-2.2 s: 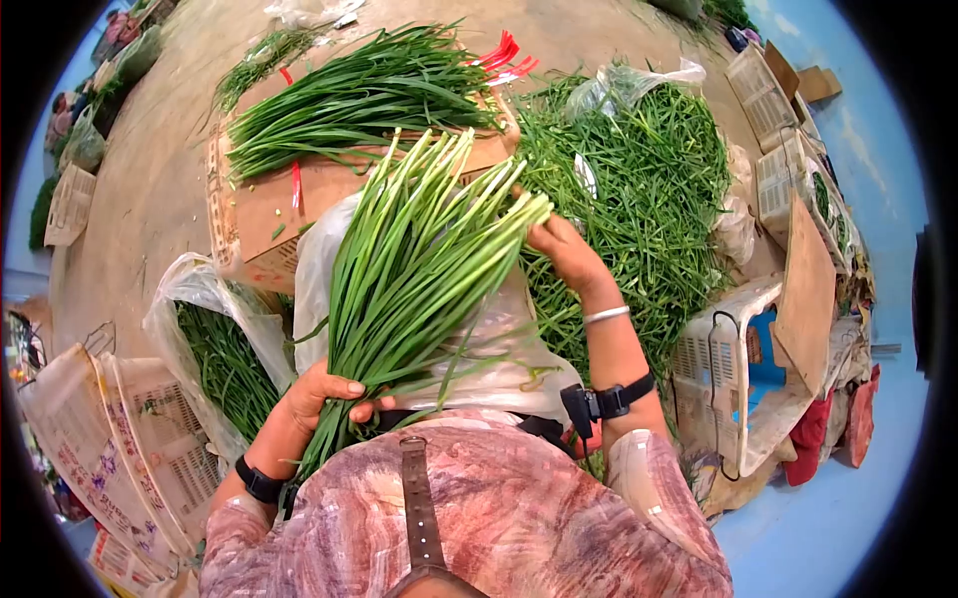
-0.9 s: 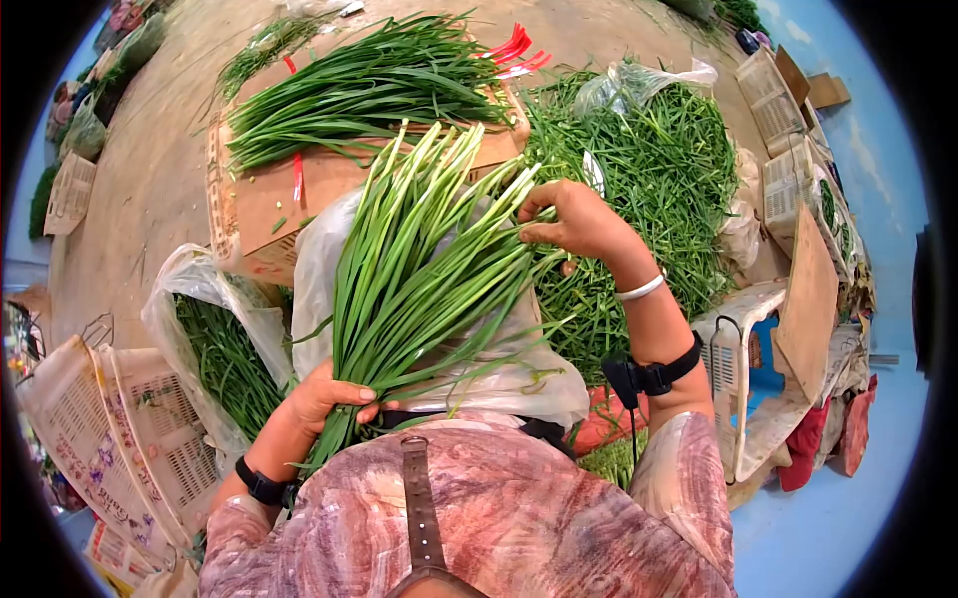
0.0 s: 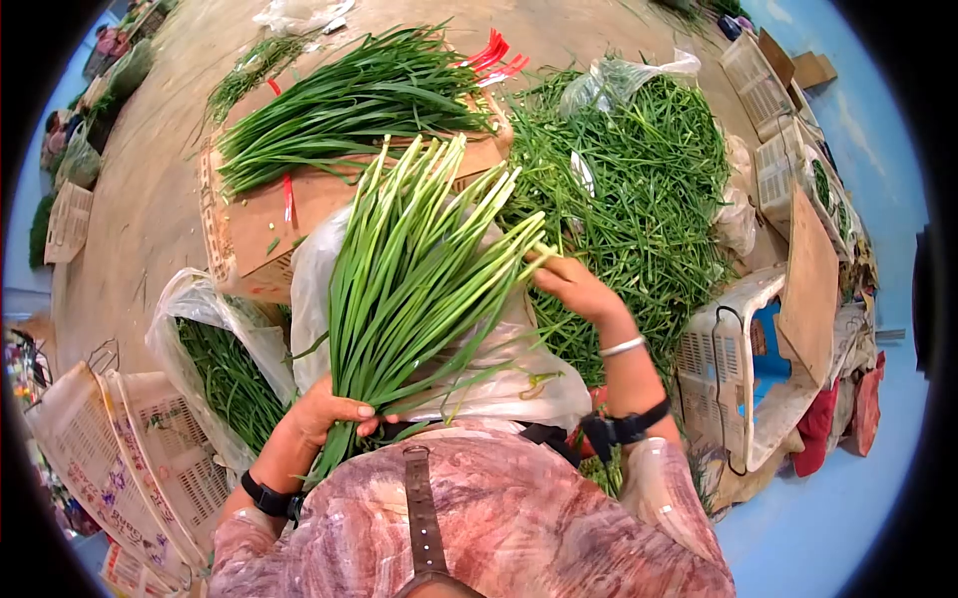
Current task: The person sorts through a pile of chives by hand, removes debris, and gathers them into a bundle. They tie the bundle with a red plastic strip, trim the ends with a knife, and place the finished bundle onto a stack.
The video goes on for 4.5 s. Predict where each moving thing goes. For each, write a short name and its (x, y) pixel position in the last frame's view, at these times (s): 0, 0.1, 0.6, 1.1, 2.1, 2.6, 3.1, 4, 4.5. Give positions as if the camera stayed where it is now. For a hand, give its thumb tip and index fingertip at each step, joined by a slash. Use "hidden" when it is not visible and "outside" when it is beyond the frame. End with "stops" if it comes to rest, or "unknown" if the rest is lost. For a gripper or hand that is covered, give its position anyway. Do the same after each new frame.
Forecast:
large bunch of chives: (412, 284) (408, 286) (404, 288) (448, 319) (412, 311) (740, 157) (764, 245) (687, 165) (475, 261)
left hand: (368, 410)/(391, 381) (374, 414)/(393, 387) (378, 435)/(381, 413) (387, 435)/(405, 407) (386, 433)/(404, 394) (364, 240)/(363, 154) (374, 224)/(389, 192) (529, 319)/(558, 262) (391, 232)/(512, 283)
right hand: (533, 263)/(528, 248) (502, 245)/(496, 215) (522, 168)/(469, 147) (559, 197)/(515, 154) (465, 164)/(456, 150) unknown

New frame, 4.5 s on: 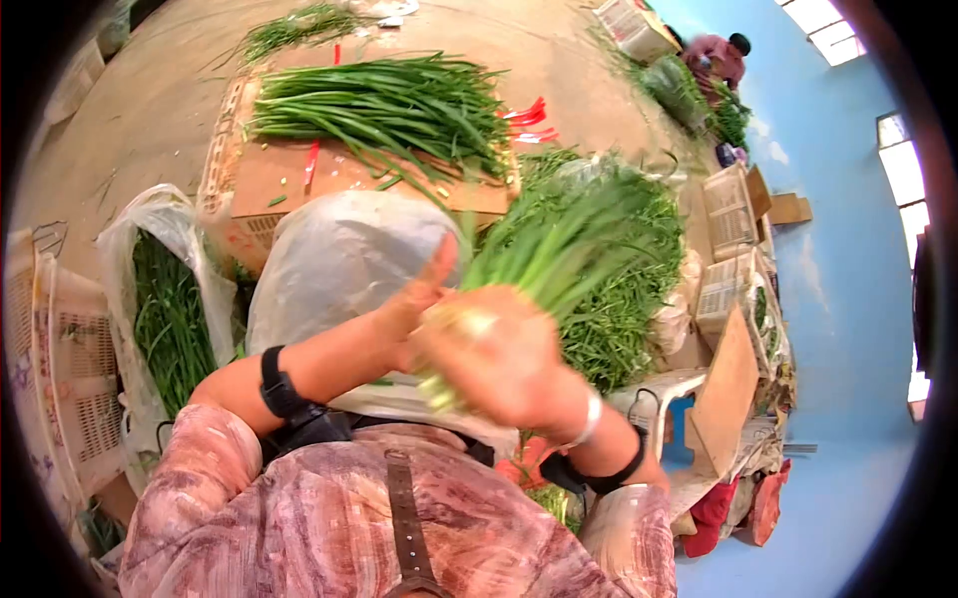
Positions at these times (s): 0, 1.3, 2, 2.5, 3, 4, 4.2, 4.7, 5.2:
large bunch of chives: (536, 277) (410, 310) (403, 320) (402, 321) (411, 318) (440, 304) (449, 301) (470, 291) (456, 318)
single chive stalk: hidden (394, 239) (327, 243) (177, 162) (351, 286) hidden hidden hidden hidden
left hand: (442, 232)/(525, 307) (385, 348)/(399, 360) (328, 250)/(343, 250) (170, 174)/(195, 161) (294, 294)/(311, 276) (380, 346)/(375, 262) (373, 390)/(368, 279) (345, 360)/(350, 275) (368, 397)/(385, 377)
right hand: (449, 354)/(437, 323) (403, 336)/(392, 281) (394, 322)/(388, 289) (395, 320)/(387, 290) (409, 317)/(390, 284) (403, 315)/(394, 296) (404, 315)/(396, 296) (404, 310)/(400, 290) (580, 274)/(575, 244)

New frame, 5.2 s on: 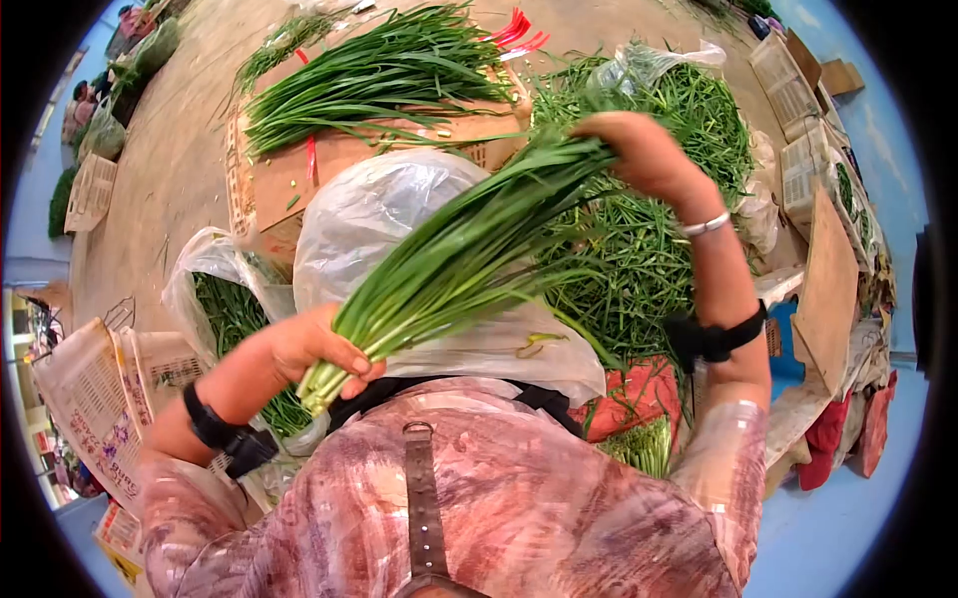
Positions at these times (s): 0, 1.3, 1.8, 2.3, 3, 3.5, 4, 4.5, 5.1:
large bunch of chives: (457, 257) (380, 278) (304, 45) (311, 82) (314, 71) hidden hidden hidden hidden
left hand: (368, 360)/(396, 337) (329, 335)/(352, 339) (163, 131)/(208, 118) (205, 133)/(219, 130) (303, 126)/(271, 77) (295, 127)/(274, 64) (296, 123)/(288, 77) (297, 122)/(290, 97) (255, 158)/(232, 107)
right hand: (607, 171)/(587, 138) (390, 282)/(355, 254) (323, 42)/(310, 29) (314, 88)/(305, 77) (305, 105)/(293, 74) (299, 71)/(308, 73) (304, 74)/(310, 78) (298, 52)/(309, 42) (304, 118)/(274, 78)

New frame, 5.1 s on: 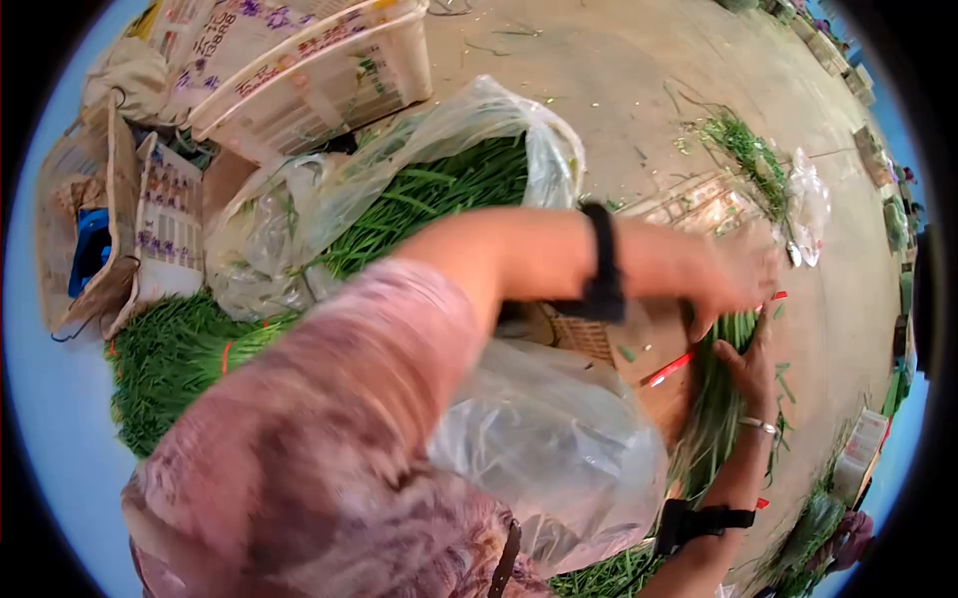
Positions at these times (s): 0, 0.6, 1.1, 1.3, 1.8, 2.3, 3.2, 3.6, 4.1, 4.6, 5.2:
small bunch of chives: hidden hidden hidden hidden (403, 247) (411, 244) (410, 234) (395, 247) (412, 254) (378, 315) (568, 402)
left hand: (694, 318)/(761, 280) (390, 298)/(365, 271) (395, 297)/(373, 273) (397, 297)/(382, 278) (369, 280)/(363, 265) (380, 279)/(371, 270) (361, 272)/(360, 263) (372, 294)/(368, 293) (370, 309)/(366, 306) (344, 370)/(345, 377) (421, 351)/(415, 325)
right hand: (717, 343)/(768, 293) (730, 375)/(769, 345) (719, 416)/(750, 392) (715, 409)/(742, 382) (712, 427)/(733, 399) (704, 429)/(724, 402) (691, 434)/(706, 408) (682, 426)/(695, 398) (624, 402)/(642, 364) (333, 363)/(315, 298) (643, 443)/(679, 392)

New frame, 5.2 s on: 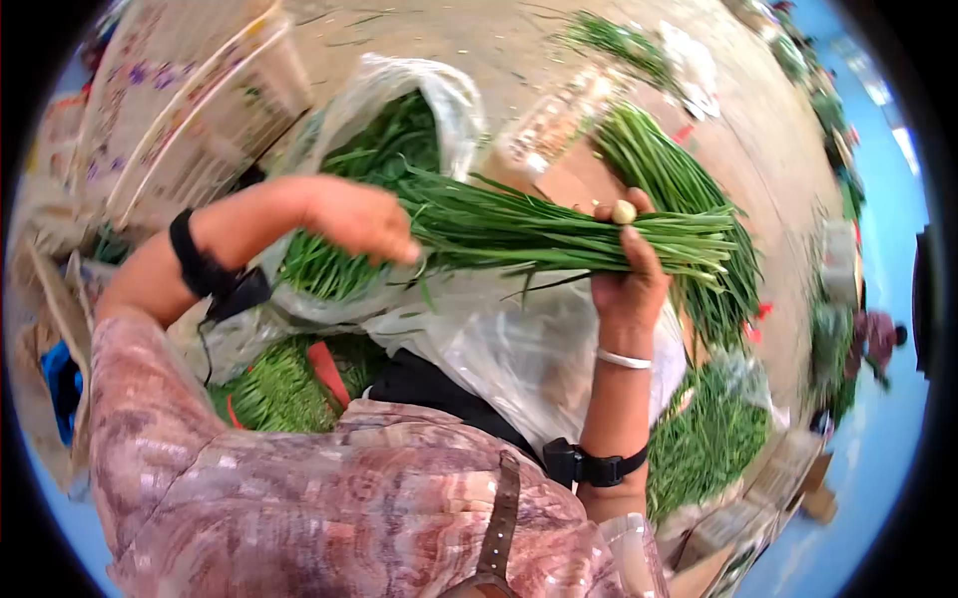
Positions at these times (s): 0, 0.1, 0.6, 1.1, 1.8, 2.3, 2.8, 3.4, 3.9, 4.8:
small bunch of chives: (554, 236) (610, 278) (727, 411) (660, 413) (635, 398) (628, 392) (631, 398) (614, 405) (612, 402) (610, 397)
left hand: (415, 255)/(396, 252) (420, 329)/(430, 305) (723, 403)/(700, 417) (614, 431)/(616, 414) (600, 404)/(583, 400) (601, 403)/(576, 398) (621, 389)/(584, 382) (590, 395)/(569, 387) (581, 398)/(567, 391) (576, 395)/(566, 386)
right hand: (629, 231)/(632, 190) (716, 287)/(716, 235) (794, 410)/(809, 374) (721, 446)/(721, 424) (676, 451)/(671, 435) (697, 434)/(700, 424) (683, 443)/(684, 429) (671, 470)/(660, 465) (709, 488)/(702, 483) (698, 399)/(691, 387)

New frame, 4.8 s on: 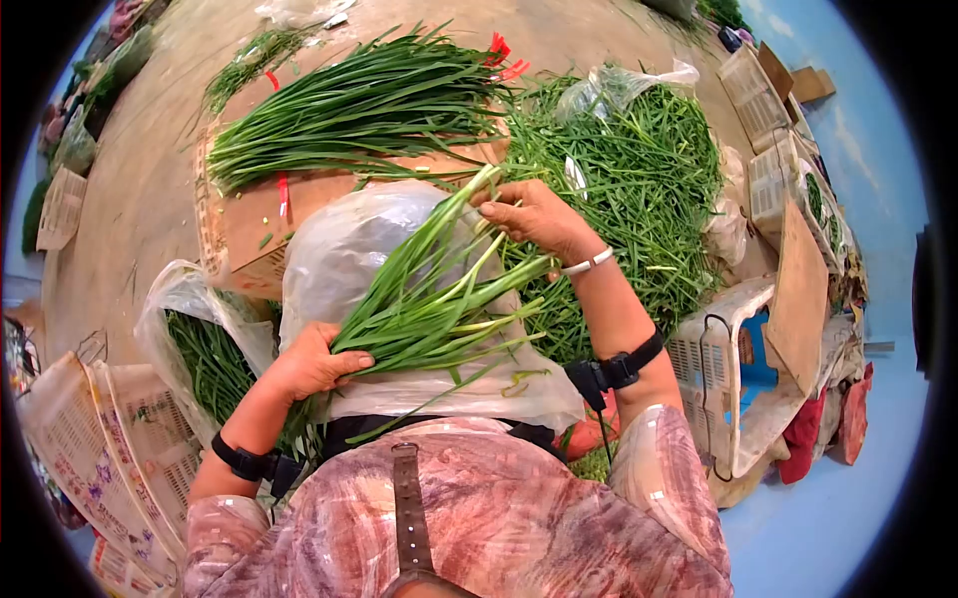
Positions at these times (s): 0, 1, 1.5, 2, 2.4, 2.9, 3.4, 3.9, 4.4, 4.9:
small bunch of chives: (415, 311) (408, 317) (413, 320) (393, 298) (404, 313) (407, 343) (416, 339) (413, 333) (409, 322) (405, 319)
left hand: (371, 355)/(367, 355) (359, 352)/(362, 352) (367, 375)/(377, 348) (341, 344)/(368, 350) (382, 378)/(382, 366) (387, 399)/(393, 362) (397, 399)/(404, 366) (386, 396)/(393, 367) (358, 384)/(381, 369) (380, 393)/(383, 361)
right hand: (487, 200)/(485, 195) (480, 212)/(478, 213) (487, 204)/(493, 206) (540, 289)/(530, 275) (555, 227)/(556, 215) (520, 296)/(511, 284) (426, 215)/(447, 175) (468, 142)/(467, 131) (617, 192)/(628, 180) (519, 189)/(509, 191)

